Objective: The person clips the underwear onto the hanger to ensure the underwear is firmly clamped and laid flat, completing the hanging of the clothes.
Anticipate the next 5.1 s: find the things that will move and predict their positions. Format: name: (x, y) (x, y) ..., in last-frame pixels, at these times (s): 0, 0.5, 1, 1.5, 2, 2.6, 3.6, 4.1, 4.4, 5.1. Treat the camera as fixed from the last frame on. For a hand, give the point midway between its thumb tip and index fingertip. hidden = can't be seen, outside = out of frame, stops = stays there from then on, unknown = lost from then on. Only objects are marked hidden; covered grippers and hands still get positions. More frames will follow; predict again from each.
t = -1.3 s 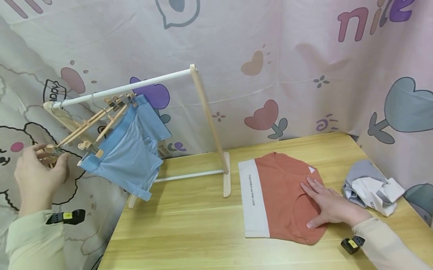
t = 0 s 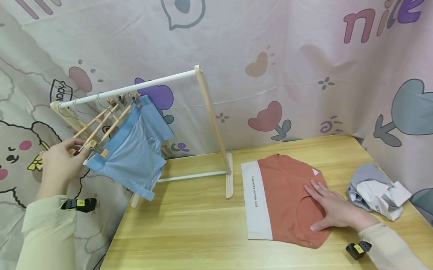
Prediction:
wooden clip hanger: (88, 126) (91, 124) (92, 123) (91, 123) (89, 125) (78, 134) (47, 148) (47, 146) (64, 141) (125, 134)
left hand: (78, 145) (81, 141) (85, 136) (82, 137) (73, 138) (54, 151) (6, 166) (7, 163) (21, 155) (88, 147)

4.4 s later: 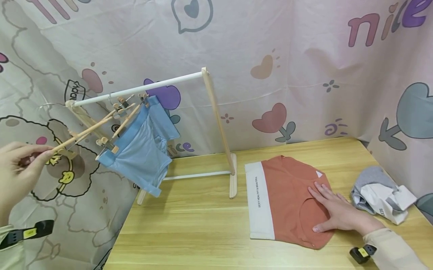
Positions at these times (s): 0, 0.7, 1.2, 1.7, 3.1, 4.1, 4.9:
wooden clip hanger: (78, 137) (135, 132) (177, 139) (214, 162) (242, 189) (239, 194) (240, 196)
left hand: (41, 150) (101, 143) (150, 148) (193, 172) (236, 202) (237, 207) (231, 222)
right hand: (309, 210) (309, 210) (309, 210) (309, 210) (309, 209) (279, 219) (255, 237)

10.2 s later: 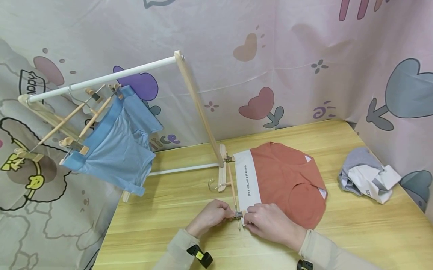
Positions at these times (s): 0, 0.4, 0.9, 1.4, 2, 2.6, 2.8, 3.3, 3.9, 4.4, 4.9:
orange underwear with white waistband: (279, 187) (279, 187) (279, 187) (277, 189) (277, 189) (281, 190) (284, 193) (285, 200) stops
wooden clip hanger: (232, 186) (233, 186) (233, 186) (233, 186) (233, 192) (237, 192) (239, 193) (241, 199) (238, 203) stops
left hand: (229, 219) (230, 220) (230, 220) (225, 198) (223, 158) (226, 158) (228, 161) (227, 165) (224, 173) stops
right hand: (244, 228) (244, 229) (242, 230) (242, 176) (234, 153) (237, 157) (240, 158) (236, 159) (234, 164) stops

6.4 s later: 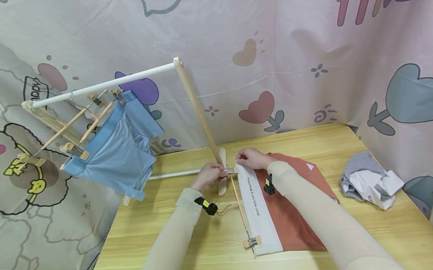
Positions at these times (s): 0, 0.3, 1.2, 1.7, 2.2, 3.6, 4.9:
right hand: (232, 163) (232, 163) (232, 162) (232, 162) (231, 164) (233, 162) (260, 173)

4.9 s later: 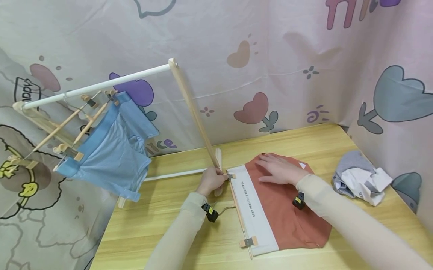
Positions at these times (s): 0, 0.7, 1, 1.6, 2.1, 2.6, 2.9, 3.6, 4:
orange underwear with white waistband: (279, 204) (280, 204) (279, 204) (278, 204) (277, 205) (274, 212) (265, 214) (236, 215) (225, 214)
wooden clip hanger: (237, 208) (238, 208) (237, 207) (237, 206) (235, 206) (230, 209) (221, 203) (199, 193) (191, 190)
left hand: (223, 180) (229, 176) (227, 176) (235, 220) (236, 220) (229, 220) (220, 217) (193, 206) (183, 201)

